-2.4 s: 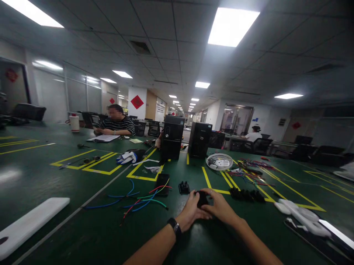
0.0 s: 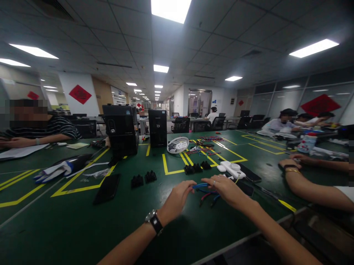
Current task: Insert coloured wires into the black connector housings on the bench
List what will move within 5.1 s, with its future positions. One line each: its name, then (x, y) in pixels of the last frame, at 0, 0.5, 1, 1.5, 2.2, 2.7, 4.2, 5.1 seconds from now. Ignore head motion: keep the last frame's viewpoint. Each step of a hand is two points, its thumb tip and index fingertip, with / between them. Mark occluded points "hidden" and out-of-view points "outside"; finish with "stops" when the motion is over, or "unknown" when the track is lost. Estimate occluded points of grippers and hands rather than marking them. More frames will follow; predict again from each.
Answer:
black connector housing: (189, 169) (189, 169) (188, 168) (128, 177) (119, 180) (116, 179) (93, 181) (115, 192)
long blue wire: (200, 185) (226, 159) (222, 164) (144, 175) (134, 190) (134, 191) (118, 189) (9, 260)
left hand: (193, 188)/(198, 187) (200, 187)/(202, 189) (190, 174)/(187, 167) (135, 183)/(126, 172) (114, 179)/(116, 171) (118, 180)/(116, 171) (73, 173)/(88, 166) (110, 175)/(121, 176)
right hand: (210, 185)/(202, 181) (238, 164)/(232, 159) (233, 175)/(228, 169) (157, 184)/(150, 175) (148, 200)/(139, 191) (149, 200)/(140, 191) (125, 201)/(129, 208) (123, 196)/(117, 178)

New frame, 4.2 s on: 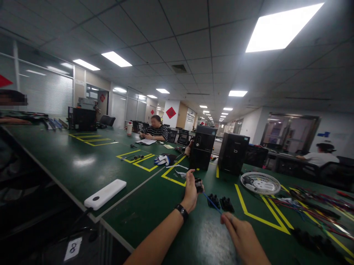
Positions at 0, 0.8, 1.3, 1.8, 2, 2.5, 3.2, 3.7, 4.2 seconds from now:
black connector housing: (199, 185) (214, 207) (244, 209) (237, 206) stops
black connector housing: (303, 238) (303, 238) (303, 238) (303, 238) (303, 238) (248, 217) (227, 219) (219, 210) (220, 209)
long blue wire: (213, 204) (160, 209) stops
green wire: outside outside outside outside outside outside outside (273, 264) (271, 264)
left hand: (189, 173)/(192, 171) (206, 187)/(211, 192) (215, 209)/(217, 198) (215, 203)/(218, 195) (218, 197)/(219, 190) (236, 209)/(241, 216) (225, 206)/(230, 209) (213, 197)/(217, 199) (215, 198)/(217, 200)
right hand: (224, 222)/(222, 231) (215, 213)/(214, 194) (245, 217)/(239, 202) (237, 212)/(234, 198) (265, 218)/(266, 209) (246, 221)/(247, 208) outside (236, 222)/(230, 217) (236, 226)/(231, 221)

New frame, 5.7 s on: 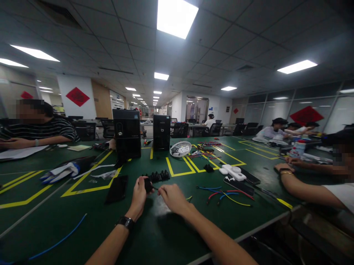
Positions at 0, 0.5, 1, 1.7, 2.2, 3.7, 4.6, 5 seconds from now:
black connector housing: (148, 185) (126, 181) (144, 180) (187, 176) (174, 173) stops
black connector housing: (209, 168) (209, 168) (209, 168) (209, 168) (209, 168) (165, 195) (152, 184) (150, 183)
green wire: (186, 199) (150, 203) (106, 208) (113, 208) stops
red wire: (230, 191) (230, 191) (230, 191) (230, 191) (230, 191) (230, 191) (193, 189) (181, 189)
left hand: (144, 176)/(148, 177) (117, 174)/(123, 172) (136, 170)/(145, 167) (159, 195)/(159, 189) (148, 226)/(156, 217) (165, 184)/(169, 182) (144, 177)/(150, 175) (141, 177)/(146, 175)
right hand: (160, 190)/(158, 197) (162, 171)/(158, 176) (149, 183)/(142, 186) (188, 180)/(184, 171) (181, 171)/(181, 163) (209, 195)/(207, 197) (170, 168)/(167, 165) (156, 185)/(154, 183)

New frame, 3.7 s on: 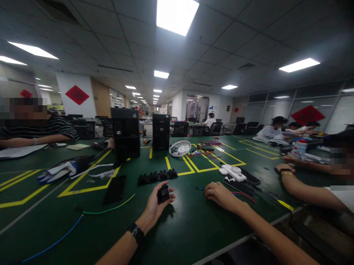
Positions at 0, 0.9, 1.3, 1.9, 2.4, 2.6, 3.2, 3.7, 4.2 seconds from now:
black connector housing: (163, 194) (147, 184) (144, 183) (145, 183) (146, 184) (145, 189) (128, 180) (69, 178) (154, 176)
red wire: (241, 194) (193, 190) (181, 189) (181, 190) (182, 191) (183, 192) (149, 182) (120, 182) (105, 209)
left hand: (163, 184)/(167, 182) (141, 177)/(148, 175) (138, 177)/(144, 175) (140, 177)/(144, 175) (142, 179)/(145, 176) (141, 179)/(143, 179) (132, 175)/(136, 172) (67, 173)/(78, 164) (147, 169)/(151, 168)
right hand: (208, 196)/(205, 198) (168, 169)/(166, 165) (154, 186)/(152, 183) (153, 188)/(150, 185) (154, 190)/(148, 187) (152, 195)/(145, 192) (148, 182)/(147, 185) (113, 181)/(109, 184) (158, 181)/(154, 168)

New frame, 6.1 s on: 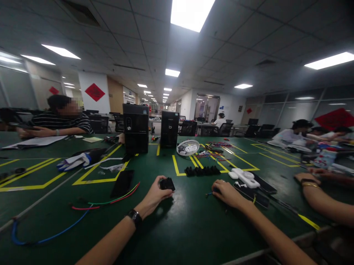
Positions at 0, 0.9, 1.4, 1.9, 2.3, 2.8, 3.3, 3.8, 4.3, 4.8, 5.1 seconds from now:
black connector housing: (167, 185) (163, 182) (164, 183) (162, 183) (159, 180) (161, 186) (148, 179) (127, 173) (159, 172) stops
blue wire: (210, 194) (167, 179) (168, 180) (168, 184) (167, 186) (167, 185) (151, 193) (135, 201) (116, 210) stops
short blue wire: (219, 188) (219, 188) (219, 188) (219, 188) (219, 188) (219, 188) (219, 188) (219, 188) (219, 188) (219, 188) (205, 183)
left hand: (173, 190)/(166, 180) (164, 180)/(161, 176) (165, 181)/(163, 176) (167, 179)/(164, 177) (164, 179)/(162, 176) (156, 174)/(160, 174) (142, 168)/(145, 167) (118, 163)/(116, 159) (163, 159)/(163, 163) unknown
right hand: (215, 192)/(213, 191) (169, 181)/(167, 181) (171, 181)/(169, 180) (169, 185)/(165, 187) (170, 188)/(165, 188) (169, 185)/(166, 193) (159, 180)/(155, 188) (166, 170)/(160, 176) (214, 187)/(204, 183) (212, 175)/(209, 175) (206, 171)/(202, 170)

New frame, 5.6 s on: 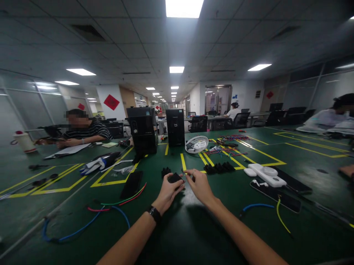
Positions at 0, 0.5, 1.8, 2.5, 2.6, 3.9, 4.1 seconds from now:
black connector housing: (175, 179) (177, 182) (175, 184) (169, 180) (171, 175) (179, 174) (177, 172)
short blue wire: (184, 174) (181, 179) (179, 188) (175, 187) (184, 182) hidden hidden
left hand: (183, 181)/(173, 175) (178, 180)/(175, 174) (170, 172)/(173, 171) (166, 170)/(169, 170) (163, 169)/(167, 170) (166, 168)/(165, 162) (162, 175)/(164, 169)
right hand: (188, 175)/(183, 172) (185, 181)/(180, 177) (184, 186)/(182, 193) (183, 185)/(182, 194) (182, 182)/(180, 192) (180, 179)/(176, 169) (180, 175)/(175, 167)

